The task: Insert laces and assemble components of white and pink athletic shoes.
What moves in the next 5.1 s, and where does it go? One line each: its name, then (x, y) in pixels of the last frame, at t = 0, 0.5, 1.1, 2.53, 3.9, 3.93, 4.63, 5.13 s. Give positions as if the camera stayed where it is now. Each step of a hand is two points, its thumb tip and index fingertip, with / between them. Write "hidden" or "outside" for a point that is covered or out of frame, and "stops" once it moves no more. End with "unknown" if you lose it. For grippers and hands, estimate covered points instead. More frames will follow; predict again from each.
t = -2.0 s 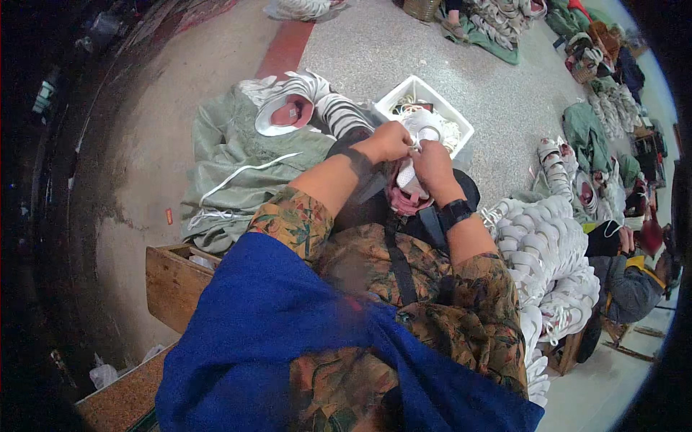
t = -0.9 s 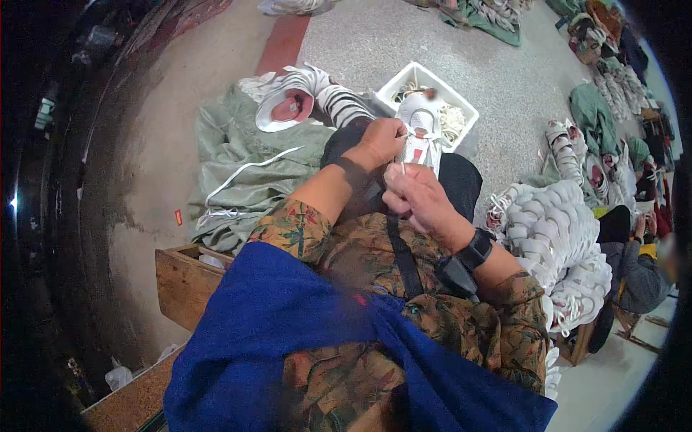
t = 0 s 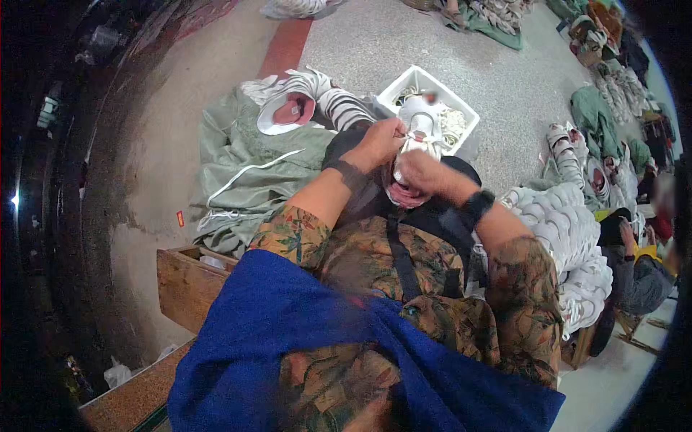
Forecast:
white and pink athletic shoe: (414, 149) (424, 160) (419, 193) (419, 193) (412, 152) (417, 152) stops
flat white shoelace: (411, 143) (439, 155) (463, 194) (441, 143) (465, 129) (474, 130) (475, 148) (484, 136)
left hand: (404, 142)/(402, 135) (428, 136)/(428, 130) (467, 171)/(482, 161) (428, 130)/(436, 131) (404, 129)/(402, 125) (404, 126)/(401, 122) (415, 133)/(415, 131) (413, 136)/(419, 123)
right hand: (399, 173)/(398, 174) (464, 174)/(452, 177) (508, 168)/(475, 153) (461, 157)/(454, 166) unknown

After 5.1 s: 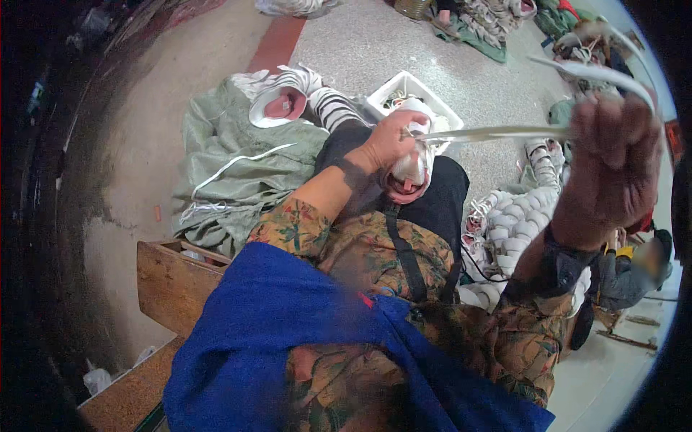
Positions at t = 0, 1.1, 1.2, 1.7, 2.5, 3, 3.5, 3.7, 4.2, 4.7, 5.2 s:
flat white shoelace: (492, 133) (404, 189) (404, 186) (408, 201) (413, 192) (416, 196) (412, 147) (403, 152) (410, 144) stops
left hand: (412, 134)/(418, 123) (442, 225)/(416, 219) (438, 231)/(416, 220) (436, 249)/(422, 237) (442, 244)/(437, 235) (441, 249)/(442, 238) (261, 130)/(267, 141) (268, 177)/(266, 179) (387, 144)/(385, 144) (256, 137)/(255, 138) (183, 186)/(179, 189)
right hand: (656, 122)/(636, 145) (414, 124)/(406, 130) (418, 130)/(411, 130) (425, 150)/(422, 136) (432, 162)/(430, 160) (413, 169)/(409, 156) (500, 202)/(500, 203) (479, 212)/(482, 210) (440, 165)/(435, 159) (523, 197)/(523, 201) (561, 248)/(563, 250)

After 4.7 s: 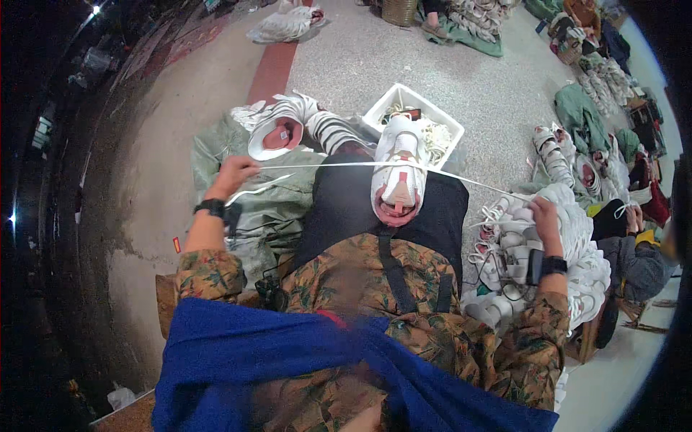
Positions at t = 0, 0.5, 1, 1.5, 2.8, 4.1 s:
left hand: (255, 170)/(256, 171) (196, 217)/(193, 220) (383, 180)/(377, 187) (385, 157)/(385, 157) (394, 163)/(386, 163) (387, 168)/(386, 166)
right hand: (532, 203)/(533, 208) (579, 251)/(581, 253) (435, 184)/(443, 189) (422, 170)/(427, 171) (425, 174)/(425, 170) (400, 175)/(398, 171)

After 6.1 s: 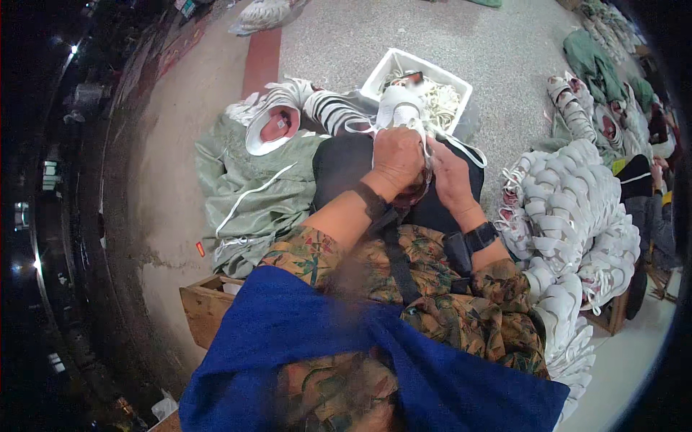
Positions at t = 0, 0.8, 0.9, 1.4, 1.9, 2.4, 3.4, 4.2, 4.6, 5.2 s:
flat white shoelace: (418, 130) (410, 138) (417, 139) (407, 147) (403, 140) (404, 140) (404, 142) (399, 143) (398, 145) (406, 145)
left hand: (420, 143)/(415, 147) (388, 142)/(383, 143) (410, 125)/(408, 136) (221, 192)/(224, 196) (386, 135)/(382, 127) (384, 138)/(379, 145) (389, 158)/(388, 149) (392, 168)/(393, 162) (376, 160)/(376, 150) (237, 205)/(237, 205)
right hand: (434, 160)/(433, 161) (468, 135)/(468, 146) (457, 132)/(459, 145) (552, 204)/(553, 205) (421, 135)/(423, 132) (424, 140)/(430, 144) (422, 149)/(424, 137) (409, 142)/(410, 140) (432, 162)/(427, 154) (572, 202)/(572, 206)

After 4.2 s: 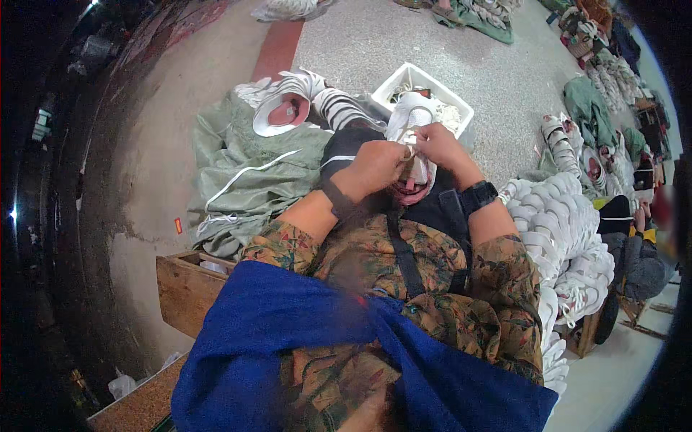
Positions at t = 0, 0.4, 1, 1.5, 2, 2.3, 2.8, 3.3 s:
left hand: (403, 164)/(404, 159) (388, 155)/(389, 147) (235, 180)/(234, 180) (267, 164)/(261, 169) (395, 138)/(391, 142) (394, 139)/(390, 142) (397, 142)/(393, 149) (401, 144)/(391, 145)
right hand: (419, 145)/(419, 144) (437, 167)/(433, 159) (553, 224)/(553, 228) (521, 208)/(524, 212) (436, 148)/(440, 154) (432, 152)/(436, 155) (426, 159)/(433, 155) (432, 155)/(436, 155)

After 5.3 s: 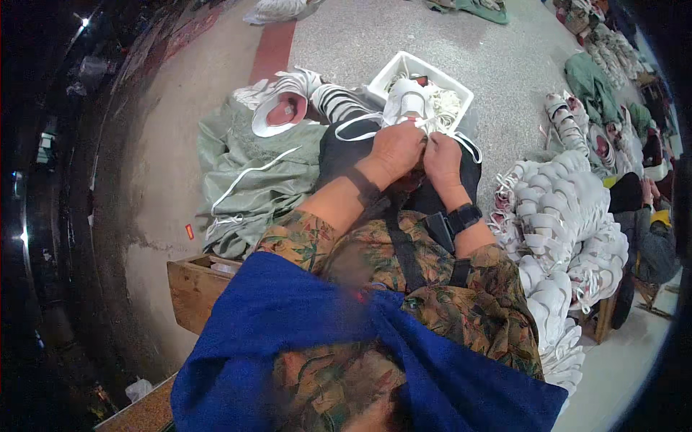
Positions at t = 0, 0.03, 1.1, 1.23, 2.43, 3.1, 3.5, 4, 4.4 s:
flat white shoelace: (416, 124) (416, 124) (414, 126) (411, 123) (419, 128) (428, 125) (432, 126) (416, 125) (404, 131)
left hand: (418, 142)/(418, 140) (419, 142)/(418, 140) (404, 141)/(394, 140) (404, 141)/(390, 141) (407, 141)/(405, 138) (423, 143)/(418, 139) (423, 154)/(420, 146) (414, 108)/(416, 114) (377, 118)/(373, 122)
right hand: (430, 141)/(431, 142) (430, 140)/(431, 142) (430, 133)/(427, 133) (427, 130)/(424, 129) (434, 134)/(434, 134) (434, 132)/(436, 132) (439, 134)/(440, 136) (432, 131)/(430, 129) (426, 140)/(424, 140)

